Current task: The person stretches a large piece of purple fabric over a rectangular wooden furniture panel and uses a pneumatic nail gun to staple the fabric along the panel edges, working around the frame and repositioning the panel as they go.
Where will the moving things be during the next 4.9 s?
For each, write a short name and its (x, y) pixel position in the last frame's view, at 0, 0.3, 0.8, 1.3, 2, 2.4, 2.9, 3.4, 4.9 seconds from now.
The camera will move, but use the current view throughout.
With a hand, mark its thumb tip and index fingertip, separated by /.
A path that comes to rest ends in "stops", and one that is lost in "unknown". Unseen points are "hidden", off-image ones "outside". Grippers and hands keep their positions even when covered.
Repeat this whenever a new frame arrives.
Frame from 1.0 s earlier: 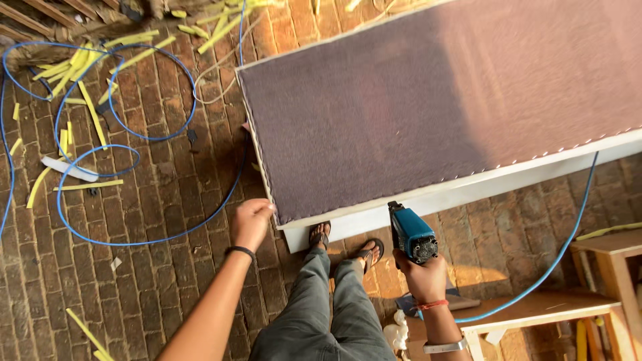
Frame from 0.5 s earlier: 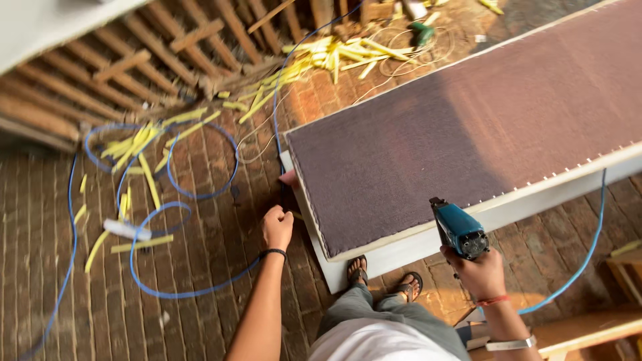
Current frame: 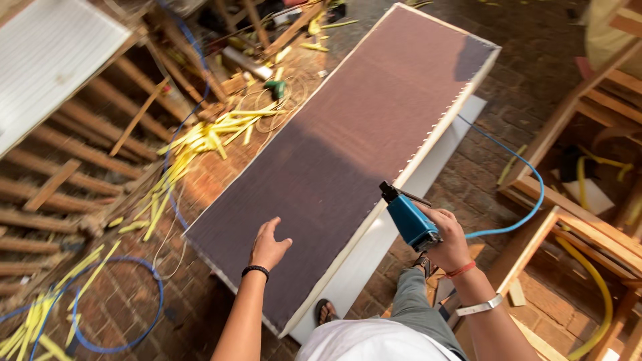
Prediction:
blue pneumatic nail gun: (412, 220) (477, 177) (512, 113) (527, 56) (498, 68) (495, 70) (501, 74) (501, 76) outside
left hand: (287, 236)/(281, 221) (377, 201)/(372, 190) (437, 149)/(429, 144) (470, 89)/(463, 91) (489, 103)/(483, 108) (486, 109)/(481, 113) (484, 116)/(479, 119) (476, 116)/(471, 119) outside
right hand: (416, 240)/(414, 205) (485, 199)/(481, 153) (525, 109)/(501, 90) (546, 57)/(525, 42) (499, 75)/(502, 78) (501, 77)/(505, 79) (503, 82)/(507, 84) (500, 83)/(508, 86) outside

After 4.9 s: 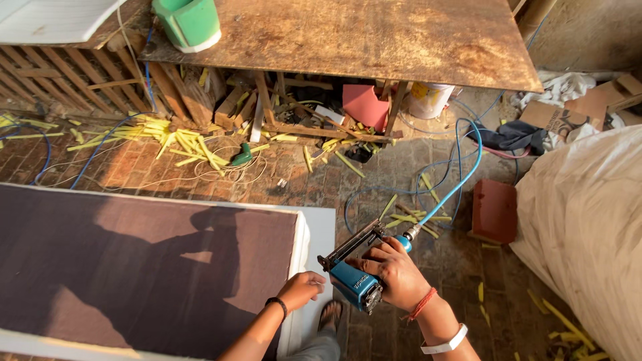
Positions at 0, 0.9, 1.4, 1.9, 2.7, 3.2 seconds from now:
blue pneumatic nail gun: (356, 282) (383, 71) (336, 52) hidden hidden hidden
left hand: (323, 288)/(325, 284) (315, 108)/(315, 109) (274, 89)/(273, 93) (197, 115)/(197, 119) outside outside
right hand: (371, 282)/(347, 262) (388, 83)/(386, 68) (339, 59)/(339, 49) (244, 76)/(239, 77) (47, 87)/(43, 91) outside

